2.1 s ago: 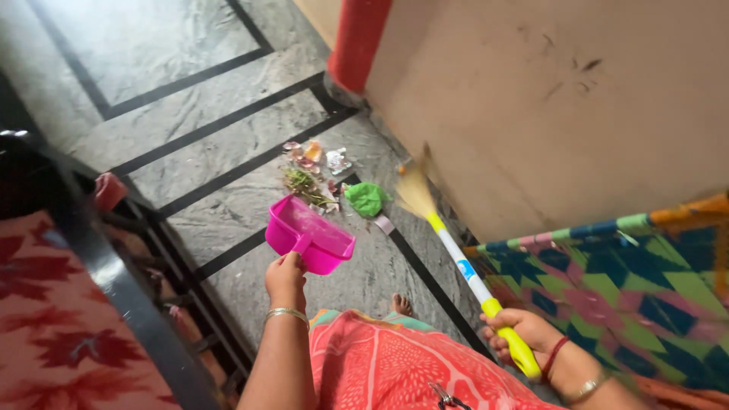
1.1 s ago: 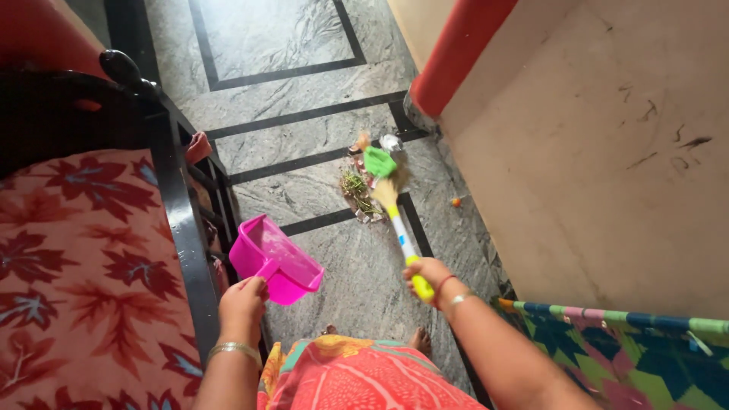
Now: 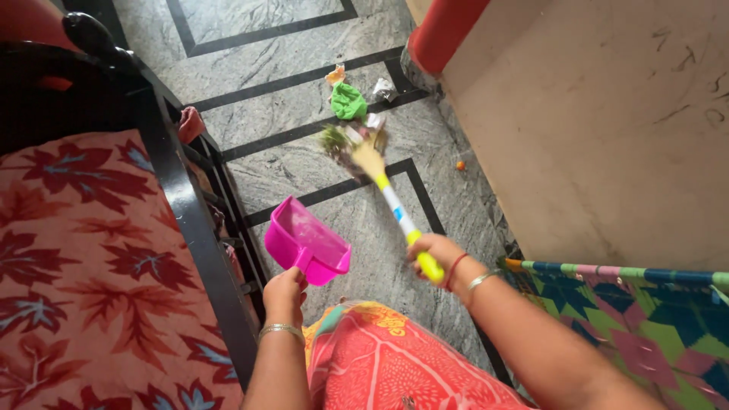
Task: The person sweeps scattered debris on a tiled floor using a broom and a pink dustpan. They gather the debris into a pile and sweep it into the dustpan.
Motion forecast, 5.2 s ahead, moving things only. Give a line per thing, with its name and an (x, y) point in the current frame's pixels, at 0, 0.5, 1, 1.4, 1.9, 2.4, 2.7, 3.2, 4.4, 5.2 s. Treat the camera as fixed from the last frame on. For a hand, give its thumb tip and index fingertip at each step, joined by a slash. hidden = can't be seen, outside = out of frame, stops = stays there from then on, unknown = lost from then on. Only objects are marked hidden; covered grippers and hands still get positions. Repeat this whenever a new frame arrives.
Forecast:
pink plastic dustpan: (306, 241) (307, 232) (279, 260) (269, 246) (369, 207) (327, 203) (345, 207) (369, 164) (302, 137) (286, 145)
grass broom with yellow and white handle: (391, 199) (450, 218) (353, 212) (396, 163) (484, 293) (425, 233) (433, 237) (479, 211) (406, 131) (413, 137)
clump of green vegetable stems: (335, 140) (294, 97) stops
small round orange fruit: (460, 165) (460, 165) (460, 165) (460, 165) (460, 165) (460, 165) (460, 165) (449, 102) (323, 70) (323, 70)
left hand: (301, 267)/(304, 271) (294, 257)/(298, 260) (270, 290)/(277, 294) (264, 266)/(271, 270) (339, 221)/(342, 228) (303, 225)/(305, 231) (321, 220)/(323, 226) (343, 180)/(345, 187) (280, 157)/(286, 162) (273, 159)/(278, 165)
right hand: (413, 252)/(413, 251) (479, 292)/(480, 275) (382, 249)/(381, 251) (434, 227)/(431, 223) (480, 276)/(480, 280) (396, 267)/(397, 267) (424, 286)/(424, 288) (482, 286)/(483, 266) (402, 187)/(406, 189) (424, 196)/(426, 195)

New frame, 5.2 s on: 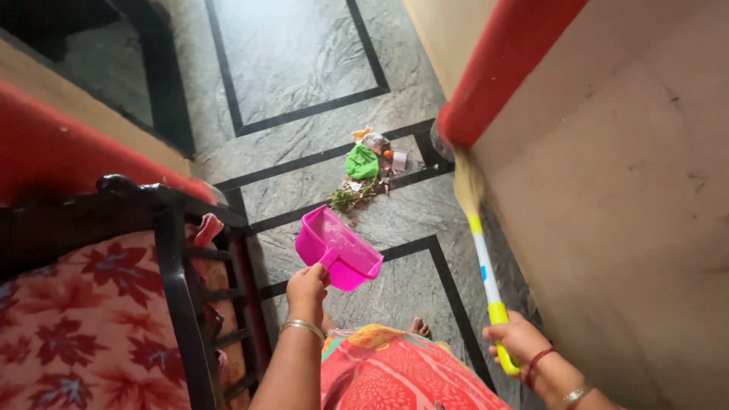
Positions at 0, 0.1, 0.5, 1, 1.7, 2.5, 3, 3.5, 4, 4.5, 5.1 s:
pink plastic dustpan: (337, 248) (342, 248) (304, 251) (299, 250) (317, 265) (291, 254) (239, 245) (206, 205) (219, 195) (200, 182) (233, 197)
grass broom with yellow and white handle: (481, 251) (486, 286) (395, 273) (421, 203) (472, 281) (402, 324) (342, 196) (324, 207) (337, 244) (285, 222) (307, 189)
crumpled green bag: (362, 163) (362, 163) (362, 163) (362, 163) (362, 163) (362, 163) (313, 119) (312, 97) stops
crumpled silver foil: (375, 142) (375, 142) (375, 142) (343, 129) (361, 121) (361, 121) (304, 97) (298, 52) stops
clump of green vegetable stems: (350, 196) (350, 196) (350, 196) (350, 196) (350, 196) (350, 196) (328, 147) (306, 126) (313, 107) stops
orange wrapper scrap: (361, 134) (361, 134) (361, 134) (330, 130) (359, 135) (359, 135) (286, 101) (290, 75) stops
pale pink paper piece: (399, 161) (399, 161) (399, 161) (364, 121) (324, 73) stops
small round orange fruit: (387, 154) (387, 154) (387, 154) (359, 130) (365, 95) (299, 65) stops
left hand: (322, 263)/(326, 268) (325, 262)/(328, 268) (284, 275)/(290, 277) (286, 268)/(292, 274) (310, 280)/(317, 286) (282, 269)/(287, 277) (219, 265)/(226, 268) (198, 215)/(200, 220) (205, 198)/(206, 201) (191, 189)/(190, 190) (205, 201)/(205, 203)
right hand: (487, 328)/(490, 323) (482, 337)/(484, 339) (387, 308)/(388, 312) (451, 268)/(450, 267) (459, 292)/(463, 293) (431, 362)/(433, 366) (339, 247)/(344, 245) (336, 295)/(357, 260) (391, 272)/(401, 276) (344, 260)/(354, 252) (347, 247)/(359, 241)

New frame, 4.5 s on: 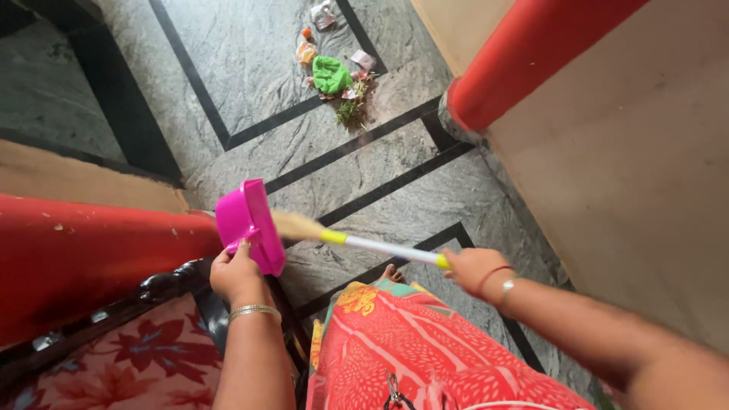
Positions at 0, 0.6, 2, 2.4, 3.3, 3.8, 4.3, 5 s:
pink plastic dustpan: (251, 227) (288, 228) (214, 175) (215, 172) (174, 196) (175, 207) (179, 188) (268, 133)
grass broom with yellow and white handle: (359, 243) (371, 195) (339, 142) (338, 170) (262, 204) (245, 196) (284, 200) (379, 170)
left hand: (244, 239)/(243, 239) (260, 243)/(260, 244) (194, 197)/(202, 199) (197, 187)/(202, 191) (141, 265)/(154, 259) (141, 283)/(154, 276) (151, 247)/(166, 249) (233, 123)/(236, 132)
right hand: (445, 274)/(450, 260) (441, 257)/(450, 243) (405, 195)/(411, 185) (408, 201)/(415, 192) (315, 225)/(323, 219) (283, 234)/(291, 238) (358, 224)/(364, 217) (465, 169)/(475, 159)

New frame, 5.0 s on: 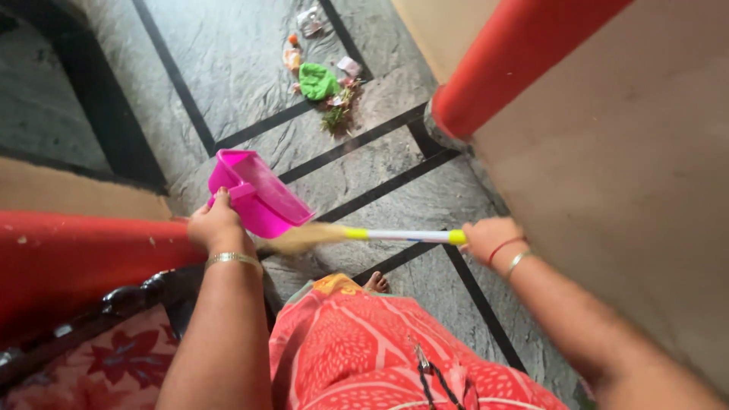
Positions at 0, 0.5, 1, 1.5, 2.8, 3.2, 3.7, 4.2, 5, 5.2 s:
pink plastic dustpan: (259, 195) (299, 160) (354, 135) (385, 136) (295, 51) (255, 54) (265, 60) (257, 54) (290, 16) (294, 12)
grass broom with yellow and white handle: (374, 235) (401, 135) (426, 175) (515, 280) (400, 143) (422, 138) (369, 105) (376, 178) (378, 44) (380, 33)
clump of green vegetable stems: (337, 115) (340, 90) (344, 62) (346, 59) (346, 59) (346, 59) (346, 59) (346, 59) outside outside
pale pink paper piece: (350, 66) (350, 66) (350, 66) (350, 66) (350, 66) (350, 66) (349, 49) outside stops
left hand: (222, 185)/(225, 192) (256, 135)/(252, 144) (335, 119)/(331, 124) (355, 109)/(355, 112) (263, 38)/(261, 45) (227, 48)/(224, 53) (241, 55)/(241, 59) (243, 48)/(242, 52) (273, 3)/(274, 7) outside/(276, 5)
right hand: (462, 248)/(474, 237) (452, 194)/(469, 197) (480, 296)/(487, 317) (479, 315)/(475, 329) (383, 188)/(394, 187) (438, 225)/(447, 218) (371, 175)/(384, 163) (366, 220)/(373, 219) (386, 108)/(395, 98) (390, 109)/(402, 93)

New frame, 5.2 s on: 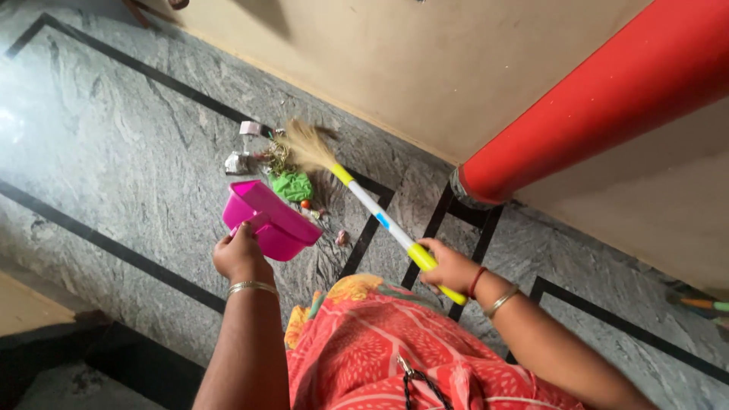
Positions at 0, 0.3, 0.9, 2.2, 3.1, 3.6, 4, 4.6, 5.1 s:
pink plastic dustpan: (268, 221) (268, 211) (226, 218) (204, 258) (281, 233) (195, 248) (186, 248) (189, 247) (220, 220)
grass broom with yellow and white handle: (366, 199) (439, 210) (377, 194) (287, 198) (440, 310) (271, 218) (341, 229) (262, 221) (330, 197)
crumpled green bag: (293, 187) (293, 187) (293, 187) (232, 154) (275, 165) (192, 173) (182, 151) stops
clump of green vegetable stems: (278, 156) (278, 156) (278, 156) (211, 118) (178, 133) stops
orange wrapper scrap: (289, 251) (289, 251) (289, 251) (289, 251) (289, 251) (180, 178) (171, 126) stops
left hand: (247, 222)/(244, 223) (256, 214)/(249, 218) (174, 239)/(180, 243) (166, 261)/(171, 266) (269, 228)/(266, 231) (191, 245)/(190, 251) (180, 243)/(180, 247) (180, 238)/(180, 245) (209, 210)/(207, 216)
right hand: (424, 279)/(418, 246) (460, 294)/(458, 280) (367, 236)/(372, 228) (315, 254)/(319, 240) (462, 352)/(460, 343) (306, 267)/(304, 255) (405, 286)/(394, 249) (299, 246)/(298, 246) (386, 255)/(379, 231)

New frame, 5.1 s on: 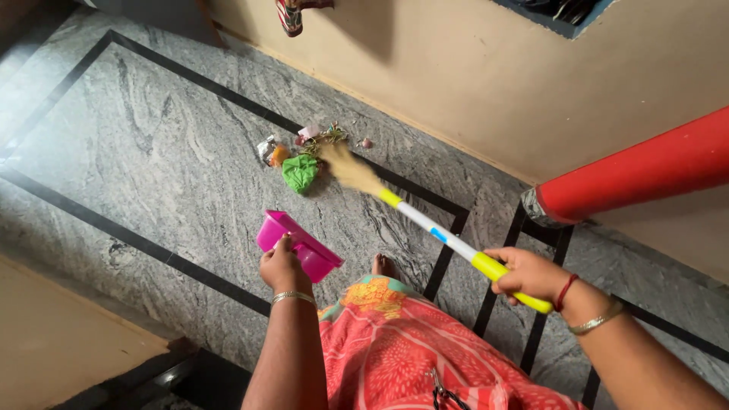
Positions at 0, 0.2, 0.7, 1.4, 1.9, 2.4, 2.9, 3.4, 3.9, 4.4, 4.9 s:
pink plastic dustpan: (297, 246) (320, 229) (323, 250) (299, 210) (306, 188) (279, 207) (308, 199) (319, 207) (304, 234) (325, 212) (271, 237)
grass broom with yellow and white handle: (419, 220) (460, 214) (439, 215) (393, 158) (461, 217) (371, 174) (422, 166) (424, 238) (402, 196) (484, 192) (359, 225)
crumpled green bag: (300, 172) (300, 172) (300, 172) (300, 172) (300, 172) (300, 172) (300, 172) (300, 172) (303, 190) (264, 191) (264, 191)
clump of green vegetable stems: (326, 140) (326, 140) (326, 140) (326, 140) (326, 140) (308, 137) (315, 151) (315, 151) (313, 162) (297, 152) (297, 152)
small round orange fruit: hidden hidden hidden (429, 125) (429, 125) (322, 142) (320, 167) stops
left hand: (286, 236)/(284, 242) (301, 221)/(299, 228) (293, 267)/(293, 269) (277, 210)/(275, 216) (279, 206)/(275, 211) (260, 214)/(256, 219) (290, 209)/(288, 215) (307, 215)/(305, 222) (304, 235)/(304, 243) (318, 215)/(314, 223) (273, 223)/(272, 231)
right hand: (493, 289)/(476, 258) (499, 293)/(495, 273) (432, 273)/(435, 268) (443, 231)/(435, 212) (458, 263)/(457, 257) (401, 226)/(401, 212) (482, 241)/(487, 216) (446, 278)/(449, 272) (458, 249)/(447, 236) (520, 265)/(523, 229) (415, 267)/(406, 255)

